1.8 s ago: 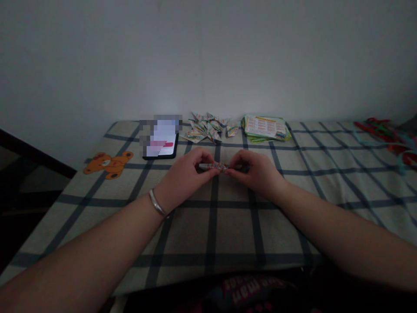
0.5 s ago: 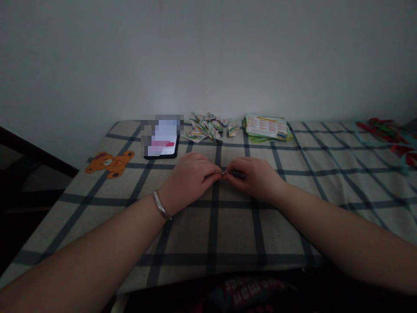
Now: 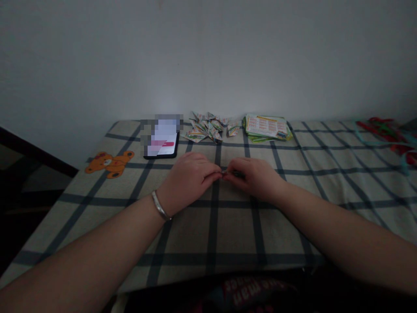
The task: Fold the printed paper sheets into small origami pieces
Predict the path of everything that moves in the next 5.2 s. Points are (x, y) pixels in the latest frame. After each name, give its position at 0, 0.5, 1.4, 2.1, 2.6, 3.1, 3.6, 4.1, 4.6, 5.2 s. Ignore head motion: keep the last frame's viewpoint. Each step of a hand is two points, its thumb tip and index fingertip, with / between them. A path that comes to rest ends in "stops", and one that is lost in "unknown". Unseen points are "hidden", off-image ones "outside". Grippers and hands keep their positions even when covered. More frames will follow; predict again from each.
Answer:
small folded paper origami piece: (224, 174) (223, 168) (223, 169) (224, 171) (223, 163) (223, 159) (222, 158) (222, 157) (234, 140) (223, 134)
left hand: (221, 177)/(218, 175) (214, 169)/(218, 168) (218, 175)/(216, 172) (219, 176)/(215, 175) (210, 165)/(211, 167) (211, 162)/(209, 168) (206, 159)/(205, 167) (205, 160)/(209, 160) (210, 168)/(213, 165) (211, 171)/(213, 167)
right hand: (225, 177)/(230, 176) (228, 173)/(232, 174) (231, 171)/(226, 169) (228, 175)/(229, 174) (235, 167)/(233, 167) (239, 161)/(231, 158) (238, 161)/(230, 157) (241, 160)/(239, 158) (250, 150)/(249, 150) (234, 145)/(236, 145)

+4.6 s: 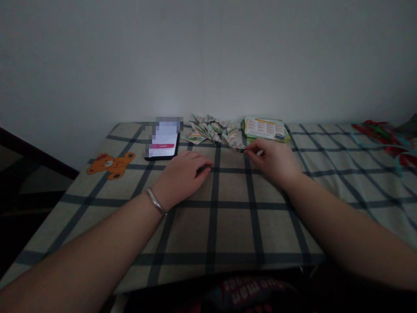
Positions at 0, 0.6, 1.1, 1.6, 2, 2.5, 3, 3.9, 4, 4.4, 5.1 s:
small folded paper origami piece: (233, 142) (222, 136) stops
right hand: (248, 152)/(248, 152) (234, 147)/(235, 147) (236, 146)/(232, 138) (248, 135)/(249, 131) (243, 132)/(248, 130) (243, 132)/(248, 130) (245, 130)/(248, 129) (251, 130)/(252, 133) (252, 131)/(253, 133) (255, 134)/(258, 137) (249, 141)/(252, 138)

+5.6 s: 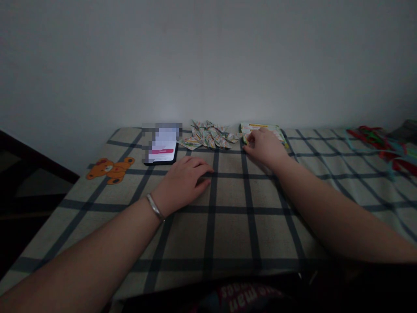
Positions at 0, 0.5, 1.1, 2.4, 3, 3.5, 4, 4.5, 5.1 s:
printed paper sheet: (263, 133) (262, 134) (259, 134) (258, 132) (260, 134) (244, 156) (232, 167) stops
right hand: (246, 146)/(250, 142) (252, 140)/(254, 144) (256, 142)/(258, 144) (254, 143)/(256, 145) (260, 144)/(262, 147) (248, 172)/(251, 175) (235, 186)/(236, 187) (234, 188)/(236, 188) (234, 185)/(234, 185)

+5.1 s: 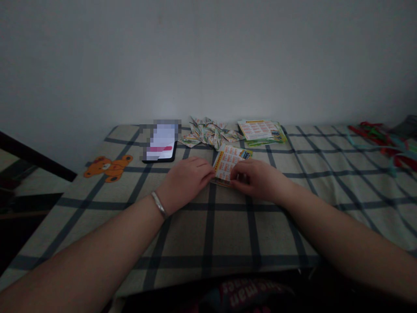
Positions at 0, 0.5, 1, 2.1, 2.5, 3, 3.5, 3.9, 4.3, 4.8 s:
printed paper sheet: (231, 163) (231, 162) (231, 160) (252, 133) (257, 130) (253, 130) stops
printed paper sheet with QR code: (222, 183) (225, 182) (232, 170) stops
left hand: (214, 176)/(211, 177) (211, 171)/(211, 174) (208, 169)/(210, 172) (214, 181)/(218, 174) (216, 188)/(221, 173) (216, 187)/(221, 173) (216, 187)/(221, 171) (215, 184)/(220, 176) (213, 179)/(214, 176) (216, 186)/(218, 183)
right hand: (233, 182)/(233, 182) (236, 184)/(235, 175) (246, 172)/(241, 174) (260, 145)/(256, 145) (261, 141)/(255, 139) (254, 148)/(252, 135) (239, 184)/(233, 171) (240, 198)/(230, 177) (242, 186)/(235, 185) (237, 192)/(235, 190)

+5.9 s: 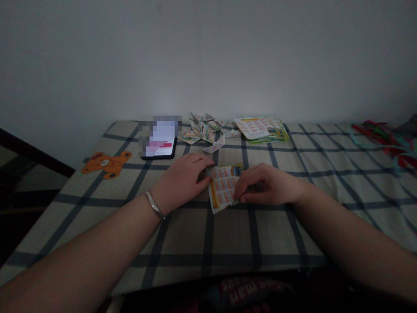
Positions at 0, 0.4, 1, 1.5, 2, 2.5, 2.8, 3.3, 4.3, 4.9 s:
printed paper sheet with QR code: (227, 186) (226, 185) (225, 181) (225, 179) (224, 179) (226, 182) (227, 184) (225, 183) (222, 177) (224, 175)
left hand: (210, 176)/(214, 165) (208, 175)/(209, 168) (215, 179)/(211, 168) (213, 178)/(209, 169) (213, 177)/(208, 168) (214, 178)/(209, 171) (214, 178)/(214, 167) (214, 170)/(211, 172) (211, 163)/(216, 159) (213, 165)/(217, 160)
right hand: (240, 203)/(237, 204) (232, 187)/(232, 186) (230, 173)/(231, 173) (229, 169)/(231, 168) (227, 169)/(228, 166) (226, 173)/(229, 169) (227, 171)/(231, 171) (228, 173)/(231, 169) (232, 166)/(236, 168) (233, 164)/(238, 165)

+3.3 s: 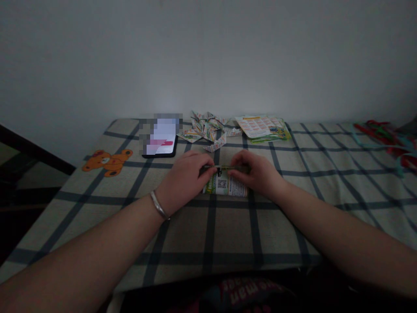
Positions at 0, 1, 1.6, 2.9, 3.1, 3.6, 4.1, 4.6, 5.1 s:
printed paper sheet with QR code: (226, 182) (223, 175) (225, 174) (226, 170) (226, 170) (223, 175) stops
left hand: (216, 168)/(212, 171) (212, 161)/(217, 158) (215, 163)/(218, 159) (212, 163)/(214, 155) (212, 163)/(213, 157) (211, 168)/(210, 164) (211, 168)/(209, 166) (211, 168)/(211, 169) (214, 178)/(213, 178)
right hand: (229, 172)/(232, 168) (234, 165)/(238, 167) (235, 163)/(239, 163) (237, 160)/(238, 157) (237, 160)/(237, 157) (234, 165)/(233, 164) (233, 166)/(233, 165) (231, 166)/(228, 166) (229, 172)/(224, 170)

